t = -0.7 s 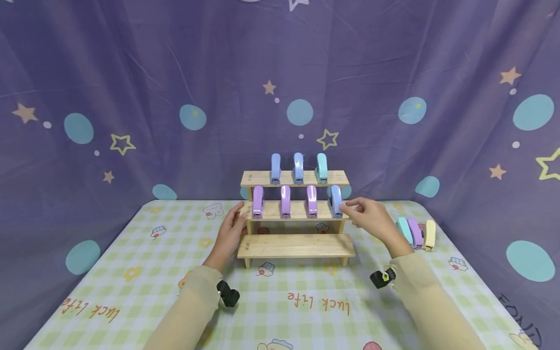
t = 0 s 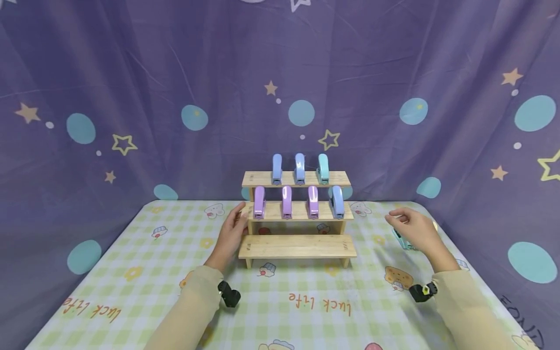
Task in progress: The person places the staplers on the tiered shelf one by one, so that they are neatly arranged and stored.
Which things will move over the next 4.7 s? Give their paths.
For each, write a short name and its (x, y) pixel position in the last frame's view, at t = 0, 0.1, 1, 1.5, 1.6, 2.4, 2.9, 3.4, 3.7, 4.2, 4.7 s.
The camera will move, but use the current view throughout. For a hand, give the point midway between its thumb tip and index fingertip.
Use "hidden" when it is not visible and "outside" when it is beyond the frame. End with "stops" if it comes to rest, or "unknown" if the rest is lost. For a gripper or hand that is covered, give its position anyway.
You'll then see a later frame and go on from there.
pale yellow stapler: (432, 234) (432, 234) (432, 234) (432, 235) (432, 235) (433, 236) (429, 225) (414, 223) (399, 226) (368, 235) (327, 240)
right hand: (381, 214) (388, 215) (432, 232) (427, 238) (426, 238) (427, 239) (423, 230) (407, 229) (392, 233) (362, 240) (324, 247)

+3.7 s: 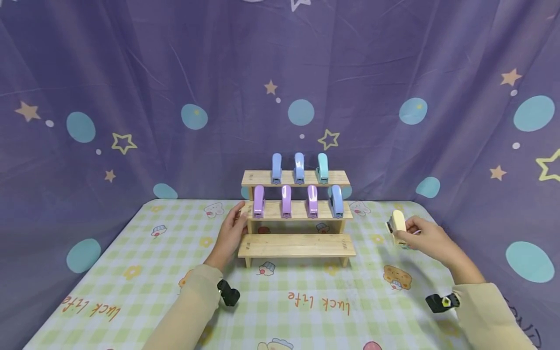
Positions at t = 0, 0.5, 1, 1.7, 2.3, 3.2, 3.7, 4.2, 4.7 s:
pale yellow stapler: (398, 226) (367, 234) (327, 239) (285, 241) (273, 238) stops
right hand: (391, 233) (361, 239) (324, 246) (280, 247) (266, 244) (264, 242) (270, 243) (292, 244) (333, 237)

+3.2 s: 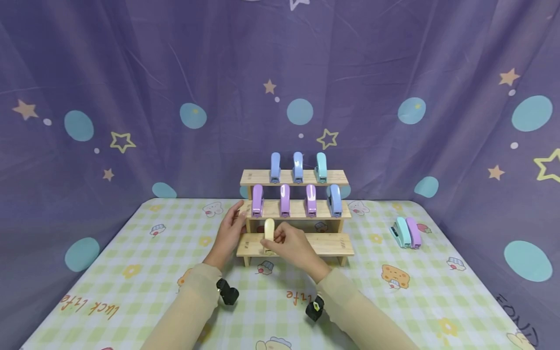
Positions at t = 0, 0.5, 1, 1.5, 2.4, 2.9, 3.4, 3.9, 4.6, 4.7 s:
right hand: (262, 241) (268, 242) (291, 243) (332, 236) (402, 225) (410, 228) (408, 232) (410, 232) (417, 230) (419, 229)

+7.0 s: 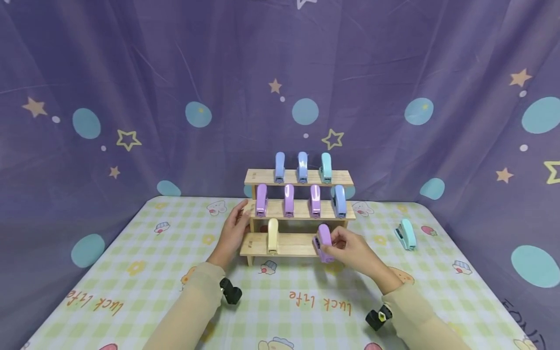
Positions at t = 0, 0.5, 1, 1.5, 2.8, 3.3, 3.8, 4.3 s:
purple stapler: (324, 242) (307, 238) (301, 237) stops
right hand: (320, 247) (303, 243) (295, 241) (294, 240) (343, 232) (385, 228) (406, 230) (405, 233)

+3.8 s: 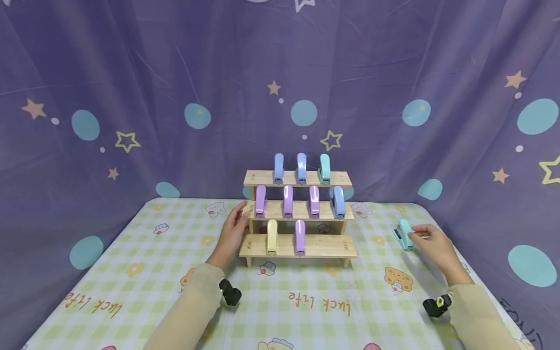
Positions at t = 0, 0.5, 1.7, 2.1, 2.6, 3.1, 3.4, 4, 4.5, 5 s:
mint green stapler: (405, 234) (405, 234) (402, 238) (396, 236) (379, 236) (354, 240) (339, 241) (330, 237) stops
right hand: (404, 230) (403, 233) (397, 237) (389, 237) (372, 238) (349, 243) (336, 244) (325, 240) stops

